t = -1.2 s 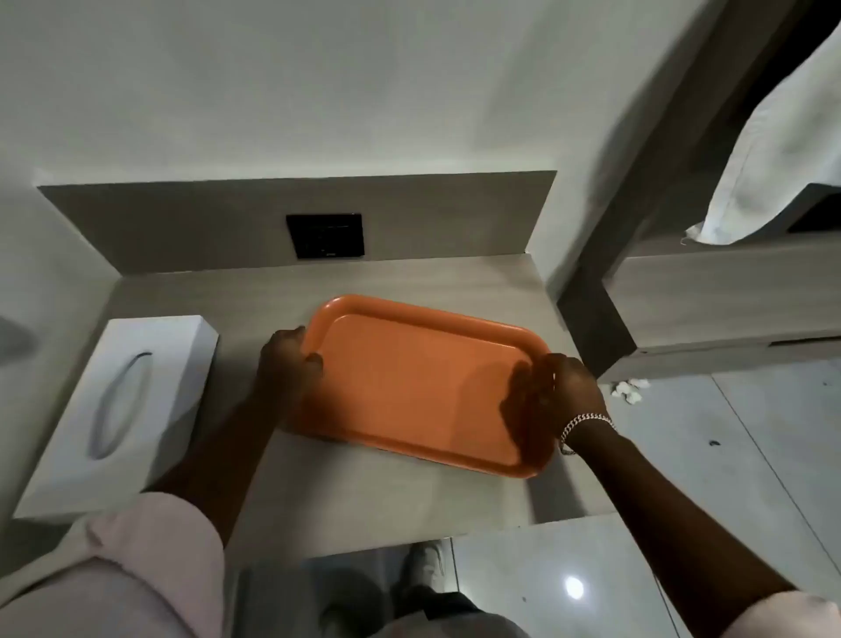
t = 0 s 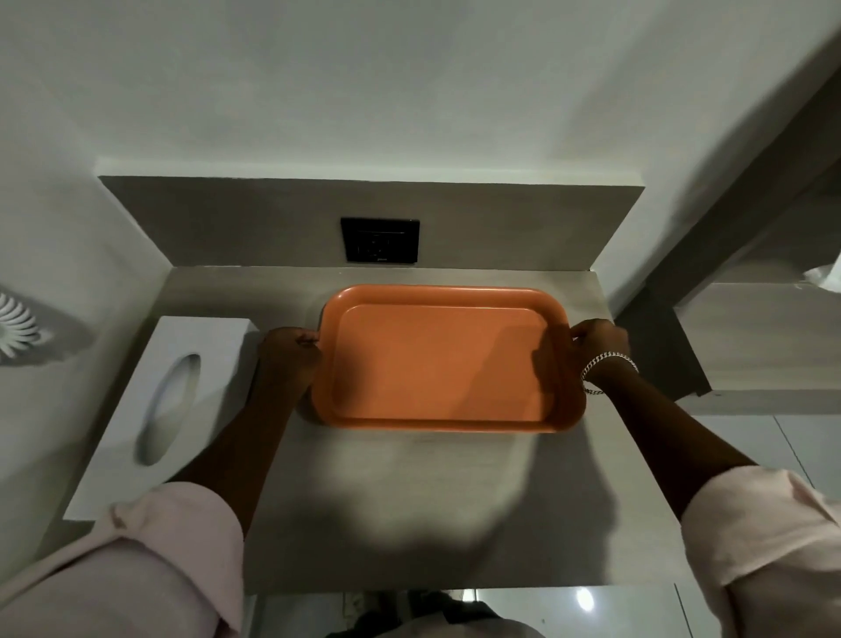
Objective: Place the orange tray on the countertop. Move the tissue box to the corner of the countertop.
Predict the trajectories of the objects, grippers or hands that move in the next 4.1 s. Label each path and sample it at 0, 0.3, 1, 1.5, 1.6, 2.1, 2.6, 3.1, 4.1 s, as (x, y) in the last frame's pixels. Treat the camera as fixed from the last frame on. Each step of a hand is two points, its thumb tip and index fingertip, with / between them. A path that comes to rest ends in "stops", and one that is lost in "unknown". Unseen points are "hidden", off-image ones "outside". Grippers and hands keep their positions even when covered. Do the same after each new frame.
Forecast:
orange plastic tray: (447, 358) (447, 358) (445, 351) (441, 323) stops
white tissue box: (170, 410) (170, 410) (170, 410) (170, 410) (170, 410) (170, 410) (171, 410) (159, 364) (143, 367)
left hand: (315, 351)/(317, 339) (319, 350)/(318, 344) (431, 478)/(406, 414) (421, 434)/(403, 379) (418, 434)/(404, 380) (263, 425)/(215, 376) (232, 426)/(141, 386) (213, 378)/(127, 341) (199, 471)/(133, 427)
right hand: (561, 334)/(564, 344) (556, 345)/(567, 333) (445, 472)/(472, 410) (438, 431)/(465, 376) (438, 431)/(465, 375) (311, 487)/(304, 424) (272, 504)/(262, 437) (268, 502)/(265, 437) (251, 424)/(191, 367)

